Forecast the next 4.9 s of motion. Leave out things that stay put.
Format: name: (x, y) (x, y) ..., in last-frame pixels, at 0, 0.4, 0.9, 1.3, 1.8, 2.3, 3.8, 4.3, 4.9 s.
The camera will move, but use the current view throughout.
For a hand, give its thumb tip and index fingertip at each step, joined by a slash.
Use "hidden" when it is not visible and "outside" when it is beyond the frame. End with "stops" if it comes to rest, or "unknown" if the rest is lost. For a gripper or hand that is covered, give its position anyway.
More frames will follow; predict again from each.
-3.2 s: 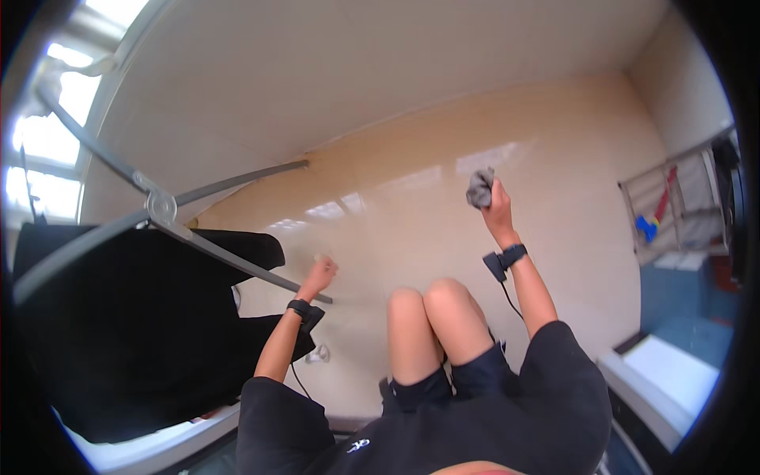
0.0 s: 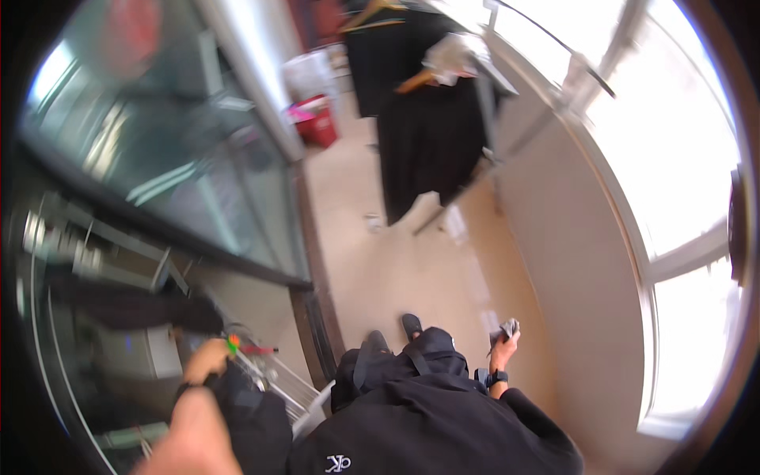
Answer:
grey cleaning rag: (505, 331) (420, 252) (298, 306) (220, 311) (177, 270) (164, 232) (107, 192) (87, 203) (88, 213)
right hand: (501, 327)/(510, 319) (424, 254)/(418, 244) (302, 305)/(291, 300) (225, 316)/(217, 306) (176, 270)/(175, 262) (162, 233)/(165, 226) (105, 195)/(106, 189) (86, 205)/(85, 201) (88, 215)/(87, 216)

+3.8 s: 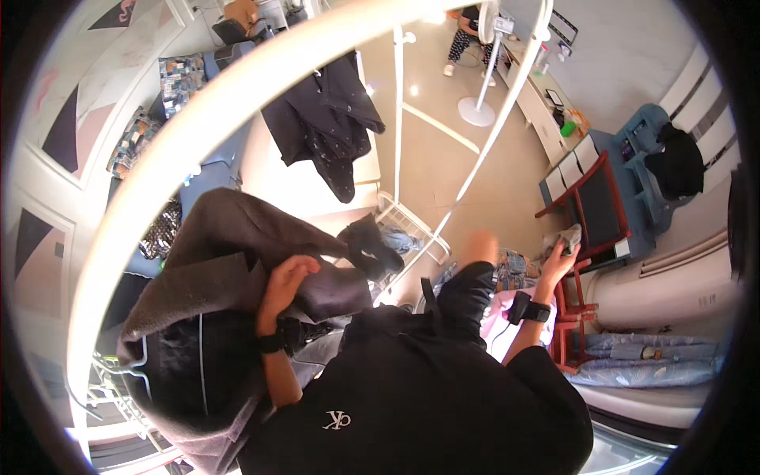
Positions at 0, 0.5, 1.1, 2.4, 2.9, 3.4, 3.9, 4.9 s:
grey cleaning rag: (568, 240) (555, 155) (525, 100) (438, 43) (401, 8) outside outside outside
left hand: (307, 266)/(315, 265) (354, 238)/(359, 238) (464, 196)/(460, 194) (364, 81)/(362, 86) (383, 21)/(382, 24) (368, 2)/(368, 4) outside outside
right hand: (563, 239)/(572, 234) (552, 152)/(559, 145) (523, 99)/(519, 93) (437, 43)/(436, 41) (401, 8)/(401, 7) outside outside outside

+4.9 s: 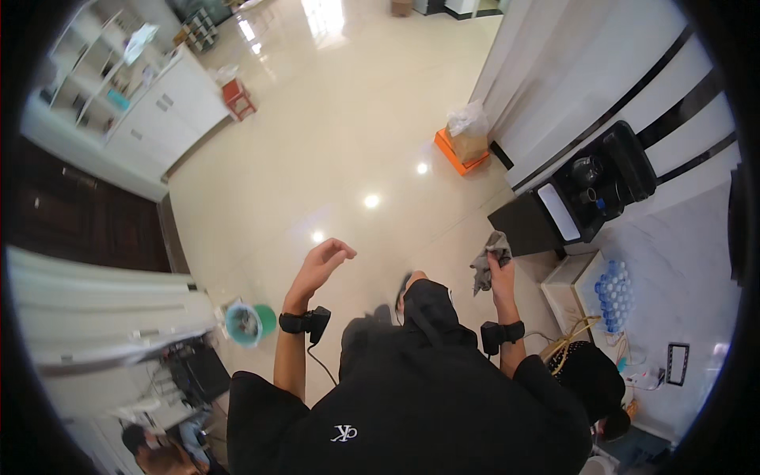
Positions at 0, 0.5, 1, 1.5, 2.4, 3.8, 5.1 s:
grey cleaning rag: (490, 258) (478, 96) (473, 35) (492, 12) outside outside outside
left hand: (344, 254)/(349, 255) (395, 92)/(398, 98) (399, 22)/(400, 25) outside outside outside outside
right hand: (488, 252)/(486, 250) (476, 88)/(476, 89) (472, 33)/(473, 35) (493, 9)/(493, 12) outside outside outside

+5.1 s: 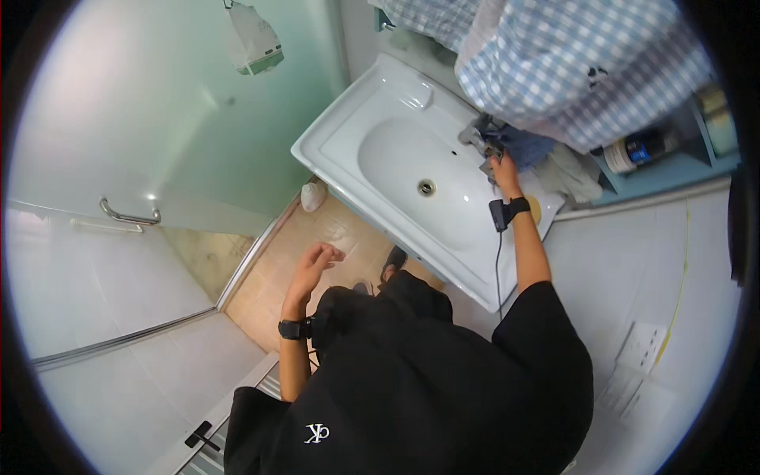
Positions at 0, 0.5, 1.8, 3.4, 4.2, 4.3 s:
grey cleaning rag: (489, 152) hidden (432, 183) (456, 190) (456, 198) (455, 197)
chrome faucet handle: (489, 133) (484, 147) hidden hidden hidden hidden
left hand: (333, 250)/(339, 256) (355, 186)/(359, 194) (416, 175)/(414, 172) (433, 183)/(432, 178) stops
right hand: (489, 159)/(496, 152) (489, 153)/(492, 143) (440, 196)/(445, 193) (476, 204)/(476, 200) (480, 221)/(482, 218) (479, 221)/(482, 218)

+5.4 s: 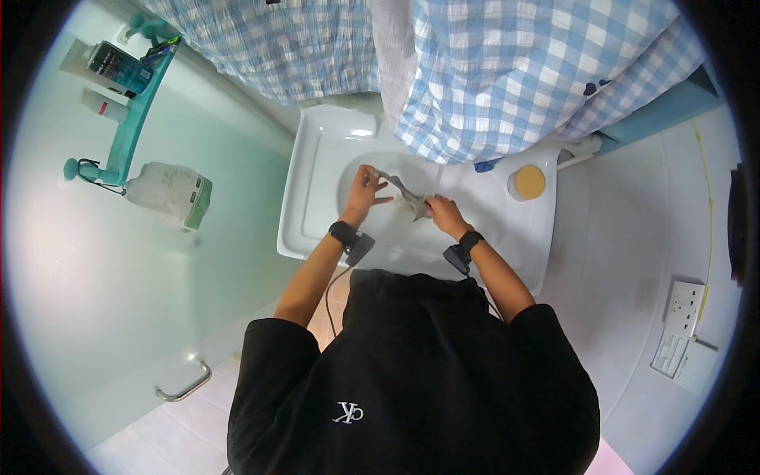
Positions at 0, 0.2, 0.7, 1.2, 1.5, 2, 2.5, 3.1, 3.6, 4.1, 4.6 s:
grey cleaning rag: (407, 196) (407, 192) (446, 201) (439, 200) (428, 189) (437, 206) (454, 211) (412, 202) (389, 197) (415, 197) (451, 201)
left hand: (378, 175)/(376, 174) (382, 175)/(385, 178) (426, 189)/(426, 179) (419, 191)/(419, 172) (417, 182)/(419, 163) (418, 196)/(420, 178) (426, 200)/(434, 192) (371, 196)/(372, 197) (348, 190)/(349, 191) (372, 185)/(372, 188) (418, 182)/(417, 187)
right hand: (430, 209)/(429, 204) (438, 220)/(428, 209) (473, 237)/(463, 218) (470, 231)/(465, 220) (452, 225)/(451, 220) (470, 235)/(468, 218) (489, 231)/(491, 227) (449, 201)/(456, 202) (428, 198)/(435, 199) (455, 206)/(460, 206) (490, 200)/(482, 200)

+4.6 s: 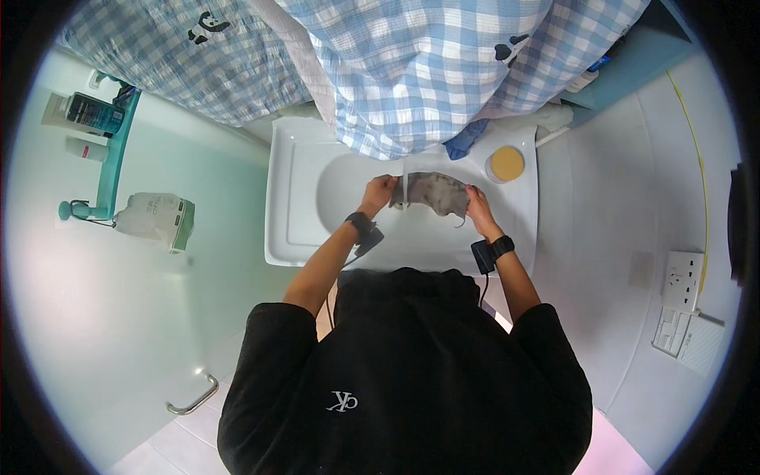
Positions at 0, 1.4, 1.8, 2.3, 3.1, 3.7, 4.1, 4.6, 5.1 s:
grey cleaning rag: (430, 192) (404, 195) (404, 191) (406, 213) (409, 208) (404, 205) stops
left hand: (395, 177)/(394, 182) (397, 192)/(394, 194) (396, 194)/(395, 193) (411, 231)/(412, 208) (406, 211)/(405, 197) (404, 209)/(403, 191) (397, 208)/(396, 199) (392, 200)/(395, 195) (388, 201)/(385, 194)
right hand: (468, 187)/(461, 188) (415, 206)/(414, 189) (404, 209)/(412, 189) (416, 217)/(410, 204) (415, 214)/(414, 202) (408, 206)/(411, 196) (408, 204)/(415, 196) (402, 207)/(409, 199) (410, 196)/(415, 190)

